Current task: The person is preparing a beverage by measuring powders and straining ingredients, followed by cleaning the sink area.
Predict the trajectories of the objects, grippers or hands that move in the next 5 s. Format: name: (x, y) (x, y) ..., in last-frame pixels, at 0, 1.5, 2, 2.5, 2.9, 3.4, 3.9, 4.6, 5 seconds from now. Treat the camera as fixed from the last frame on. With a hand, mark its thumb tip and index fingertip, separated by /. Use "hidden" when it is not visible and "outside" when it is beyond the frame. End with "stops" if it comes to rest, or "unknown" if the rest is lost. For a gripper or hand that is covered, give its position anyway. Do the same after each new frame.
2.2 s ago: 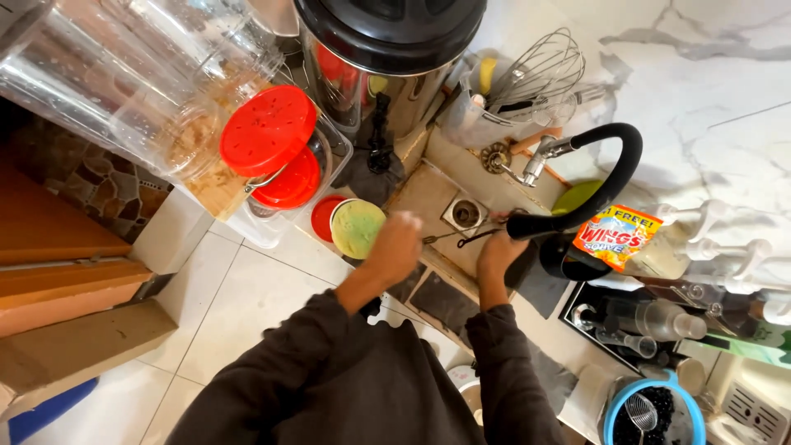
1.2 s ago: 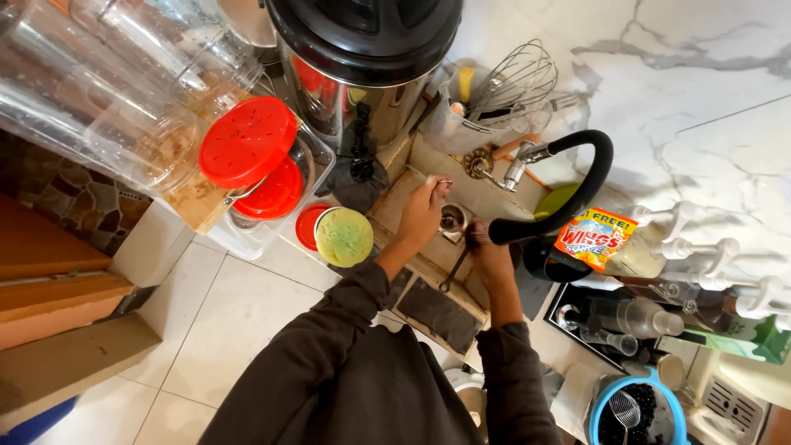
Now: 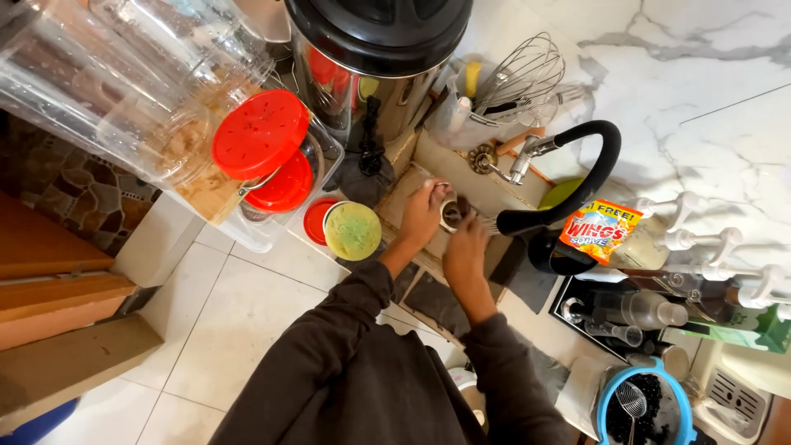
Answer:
long metal bar spoon with fork end: (467, 216) (456, 183) (466, 230) (538, 289) (520, 294) (516, 279) (515, 287) (574, 161) (565, 81)
left hand: (439, 187)/(447, 184) (431, 142)/(442, 137) (435, 221)/(442, 225) (457, 213)/(474, 222) (464, 206)/(484, 197) (458, 226)/(457, 226) (457, 227)/(459, 222) (424, 224)/(439, 229) (426, 225)/(435, 227)
right hand: (453, 246)/(470, 215) (487, 229)/(484, 225) (499, 235)/(481, 230) (553, 276)/(541, 268) (539, 285)/(529, 280) (528, 271)/(516, 263) (531, 284)/(516, 274) (603, 155)/(572, 159) (633, 243)/(608, 246)

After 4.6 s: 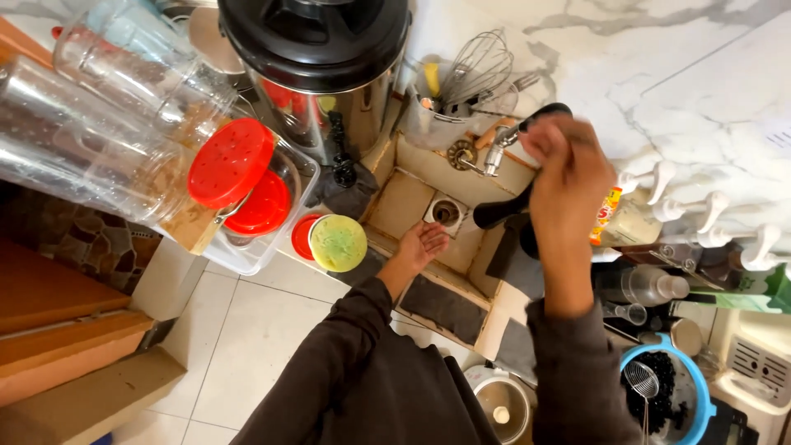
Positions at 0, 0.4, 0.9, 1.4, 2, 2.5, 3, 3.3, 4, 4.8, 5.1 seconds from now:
long metal bar spoon with fork end: (534, 133) (517, 60) stops
round yellow-green sponge: (339, 242) (339, 242) (354, 241) (346, 236) (337, 231) (399, 268) (439, 290) (449, 294) hidden hidden hidden
small white tub: (315, 235) (315, 235) (315, 235) (315, 235) (335, 230) (402, 266) (444, 288) (450, 297) (447, 297) (471, 285) (506, 218)
small red lid: (304, 236) (304, 236) (304, 236) (304, 236) (304, 236) (304, 236) (321, 226) (440, 272) (441, 292) (464, 283) (504, 213)
left hand: (420, 220)/(436, 223) (422, 221)/(431, 222) (354, 212)/(366, 209) (350, 252)/(348, 220) (341, 247)/(351, 233) (377, 257)/(380, 249) (328, 236)/(341, 217) (427, 309)/(437, 254) (431, 317)/(447, 267) (451, 305)/(480, 248) (442, 282)/(426, 237)
right hand: (557, 123)/(530, 132) (604, 207)/(581, 214) (502, 207)/(494, 201) (441, 223)/(427, 218) (350, 245)/(354, 232) (414, 281)/(426, 254) (453, 308)/(463, 277) (460, 309)/(467, 286) (468, 300)/(464, 289) (480, 286)/(488, 283) (503, 218)/(492, 221)

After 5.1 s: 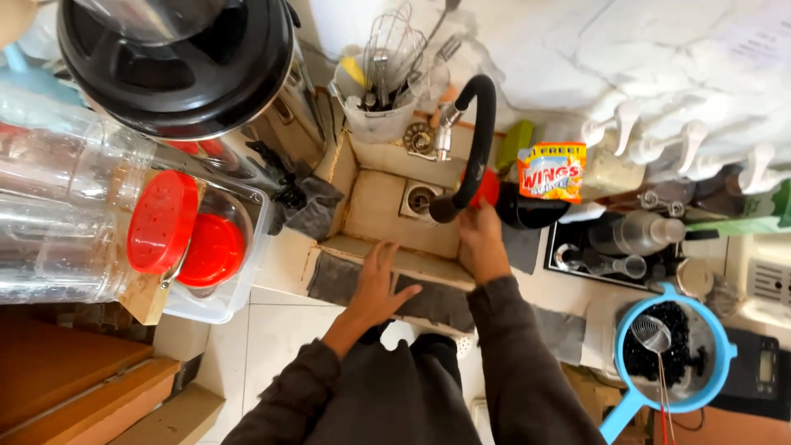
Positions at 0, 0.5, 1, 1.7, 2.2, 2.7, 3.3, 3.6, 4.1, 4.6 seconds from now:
small red lid: (484, 189) (473, 142) stops
crumpled dark grey rag: (311, 208) (311, 197) (290, 267) (295, 230) stops
flat dark grey cloth: (337, 279) (337, 279) (337, 279) (345, 283) (414, 232) (432, 230) (422, 225) (426, 219) (431, 229) (434, 230)
left hand: (422, 288)/(397, 244) (335, 216)/(339, 190) (306, 283)/(292, 245) (323, 234)/(326, 211) (410, 214)/(403, 213) (442, 191)/(442, 211) (427, 193)/(421, 206) (439, 199)/(433, 208) (444, 192)/(438, 200) (380, 222)/(377, 230)
right hand: (484, 195)/(475, 200) (457, 189)/(437, 180) (468, 197)/(438, 191) (366, 286)/(371, 262) (437, 208)/(438, 212) (440, 220)/(436, 222) (430, 207)/(423, 221) (430, 213)/(426, 222) (436, 211)/(432, 214) (428, 203)/(435, 211)

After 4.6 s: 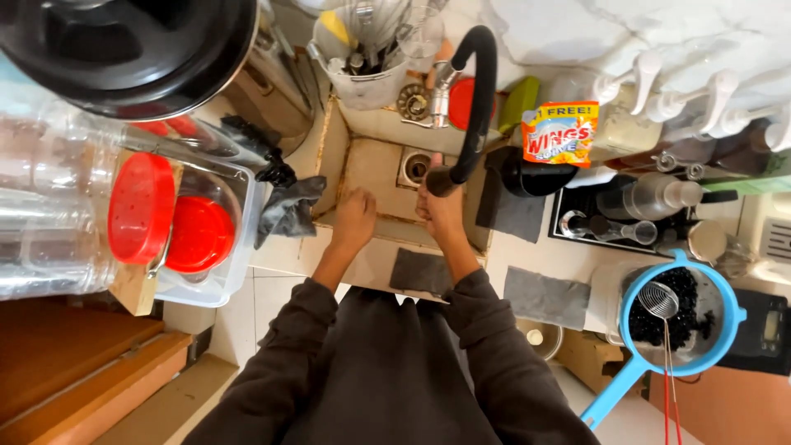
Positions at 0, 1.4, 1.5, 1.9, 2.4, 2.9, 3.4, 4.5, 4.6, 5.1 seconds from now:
flat dark grey cloth: (429, 204) (357, 210) (355, 226) (345, 260) stops
flat dark grey cloth: (421, 272) (421, 272) (421, 272) (421, 272) (423, 274) (437, 256) (439, 223) (441, 196) (432, 186) (433, 190)
left hand: (373, 195)/(371, 203) (344, 212)/(343, 193) (341, 226)/(338, 213) (347, 258)/(344, 241) (401, 275)/(401, 245) (423, 267)/(430, 237) (407, 195)/(404, 187) (434, 182)/(428, 200) (430, 164)/(427, 171) (358, 192)/(347, 181)
right hand: (423, 173)/(430, 181) (386, 214)/(394, 203) (390, 217)/(395, 208) (367, 262)/(371, 246) (444, 278)/(457, 256) (434, 240)/(433, 237) (432, 238)/(438, 237) (447, 160)/(437, 172) (445, 168)/(436, 174) (432, 161)/(426, 161)

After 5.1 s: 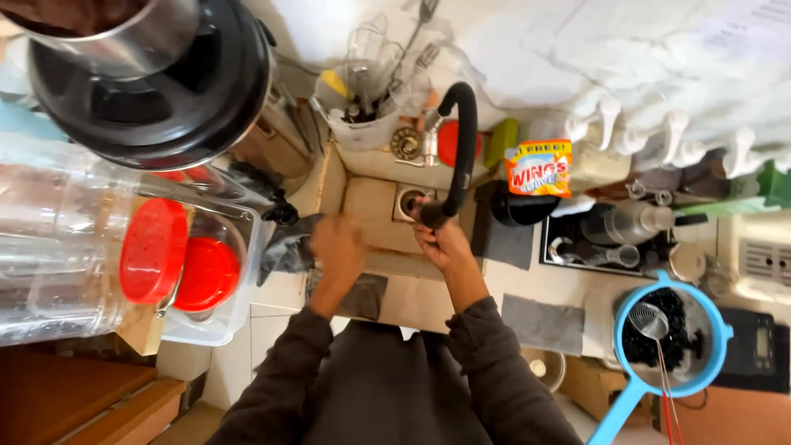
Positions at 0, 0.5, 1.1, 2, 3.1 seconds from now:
crumpled dark grey rag: (290, 248) (298, 220) stops
flat dark grey cloth: (430, 227) (402, 238) (425, 283) (482, 385) (475, 390)
left hand: (358, 230)/(347, 220) (334, 231)/(315, 202) (431, 268)/(433, 265) (419, 298)/(410, 286) (403, 305)/(406, 297)
right hand: (427, 200)/(421, 200) (440, 191)/(435, 219) (448, 238)/(434, 252) (467, 307)/(470, 297) (477, 322)/(464, 312)

